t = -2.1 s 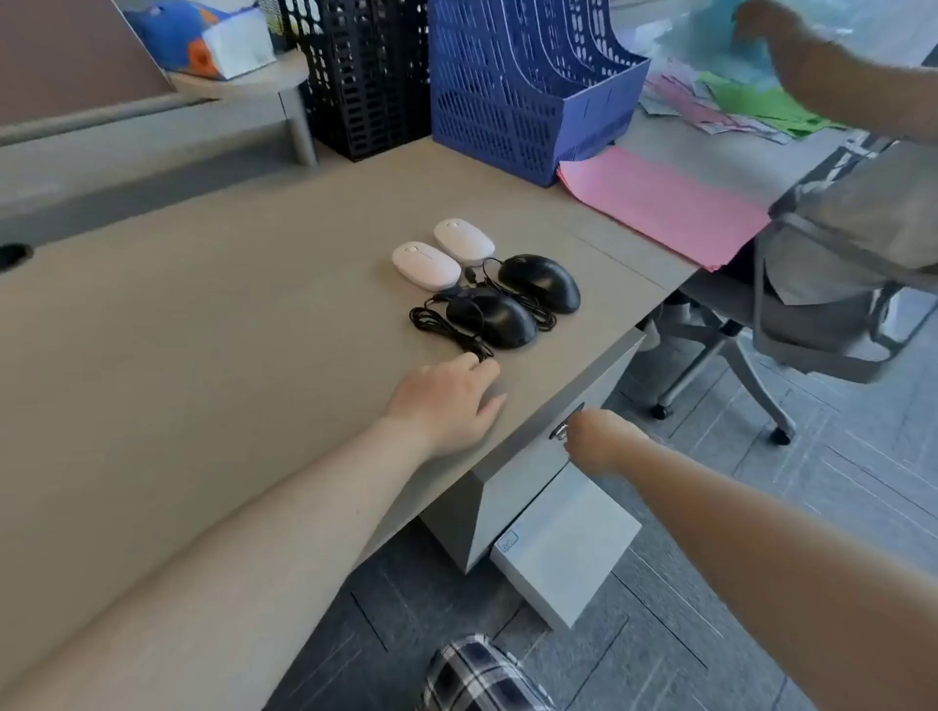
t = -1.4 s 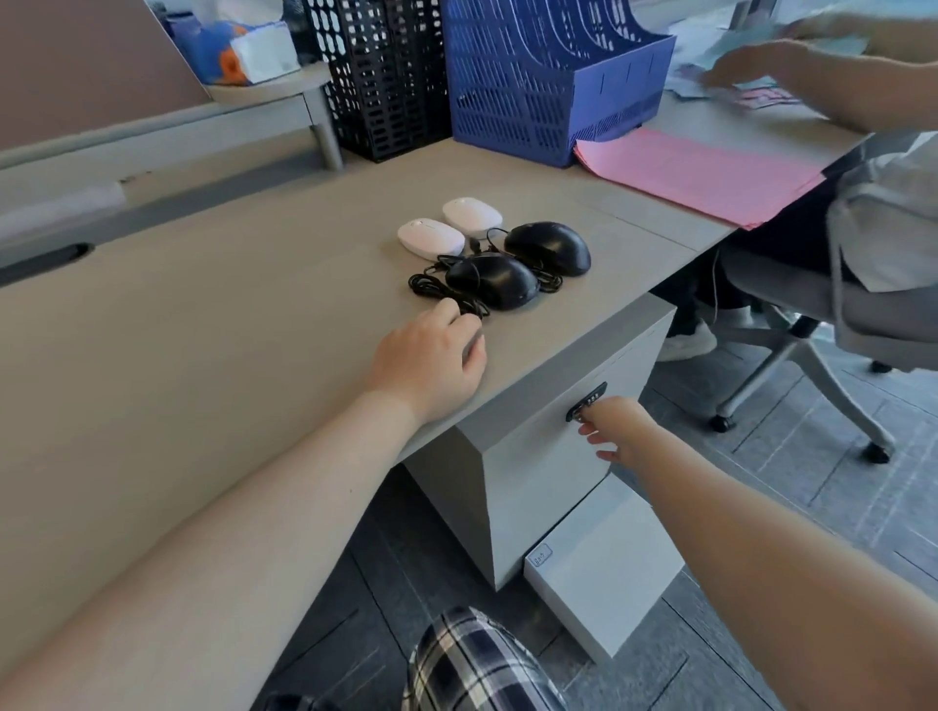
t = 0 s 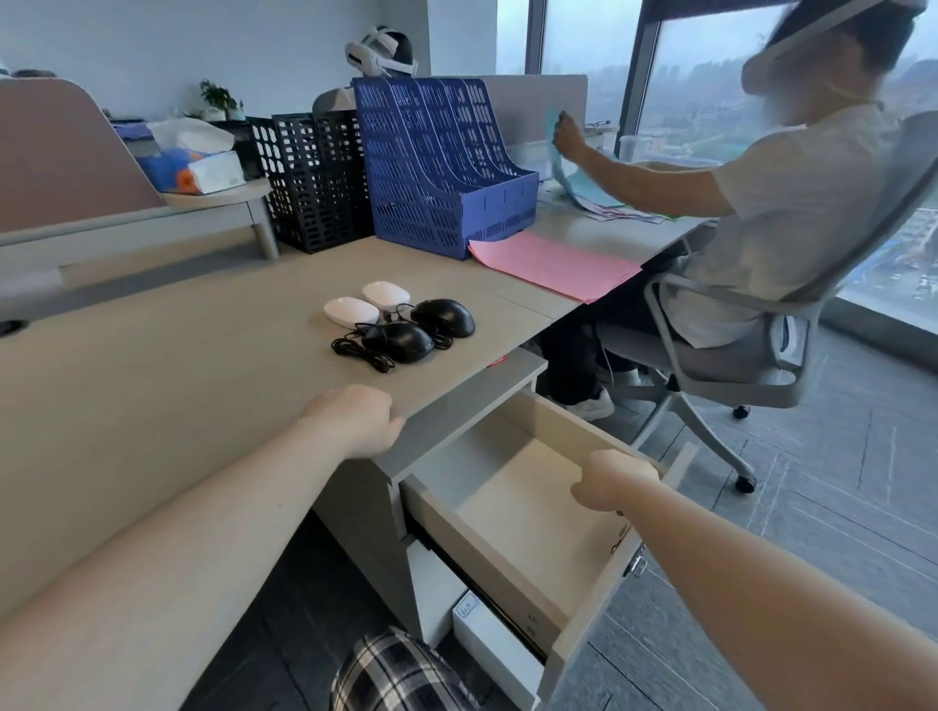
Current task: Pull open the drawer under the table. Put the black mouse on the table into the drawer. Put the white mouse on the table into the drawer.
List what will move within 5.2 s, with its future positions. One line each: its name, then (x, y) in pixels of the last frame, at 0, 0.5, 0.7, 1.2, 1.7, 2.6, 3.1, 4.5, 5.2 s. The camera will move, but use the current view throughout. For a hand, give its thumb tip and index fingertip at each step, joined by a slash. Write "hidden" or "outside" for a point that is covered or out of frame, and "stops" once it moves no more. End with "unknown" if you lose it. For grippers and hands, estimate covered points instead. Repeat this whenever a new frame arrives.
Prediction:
black wired mouse: (397, 342) (397, 342) (397, 342) (399, 340) (433, 354) (515, 495) (503, 512) (491, 504) (491, 504)
black wired mouse: (443, 318) (443, 318) (443, 318) (433, 323) (484, 346) (545, 458) (523, 476) (531, 479) (531, 479)
left hand: (399, 413)/(380, 414) (425, 391)/(380, 336) (435, 377)/(381, 310) (404, 356)/(404, 325) (426, 370)/(430, 349) (505, 505)/(510, 476) (505, 536)/(500, 492) (377, 326)/(339, 300) (395, 319)/(344, 285)
right hand: (584, 482)/(599, 495) (492, 375)/(502, 359) (452, 336)/(464, 296) (430, 336)/(428, 300) (486, 363)/(481, 328) (547, 477)/(544, 443) (530, 497)/(521, 454) (402, 312)/(409, 290) (388, 306)/(410, 281)

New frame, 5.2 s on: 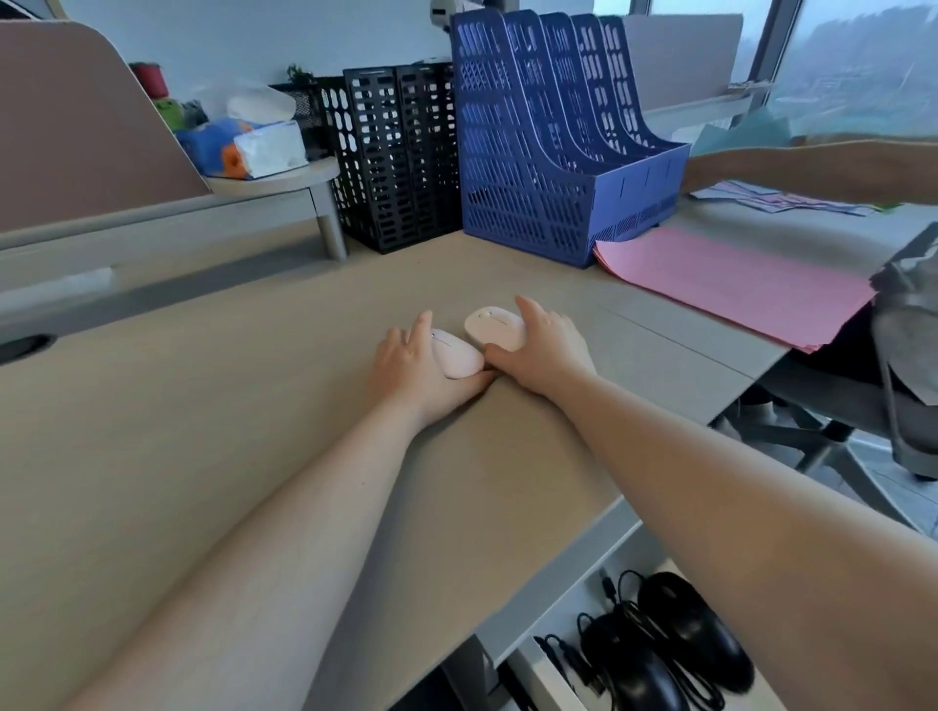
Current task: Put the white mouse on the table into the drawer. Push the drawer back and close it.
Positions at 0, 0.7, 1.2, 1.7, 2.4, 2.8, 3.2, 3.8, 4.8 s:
wooden cabinet drawer: (645, 660) (645, 660) (645, 660) (645, 660) (645, 660) (645, 660) (682, 671) (625, 602) (592, 537)
white wireless mouse: (451, 353) (668, 571) outside outside outside outside outside outside hidden
white wireless mouse: (498, 328) (717, 512) outside outside outside outside outside outside hidden
left hand: (497, 368)/(425, 309) (728, 590)/(602, 450) outside/(716, 683) outside outside outside/(719, 686) (731, 607)/(714, 584) (606, 452)/(564, 390) (580, 434)/(533, 386)
right hand: (487, 345)/(518, 306) (741, 569)/(738, 510) outside outside outside outside outside (764, 566)/(783, 527) (669, 534)/(654, 527)

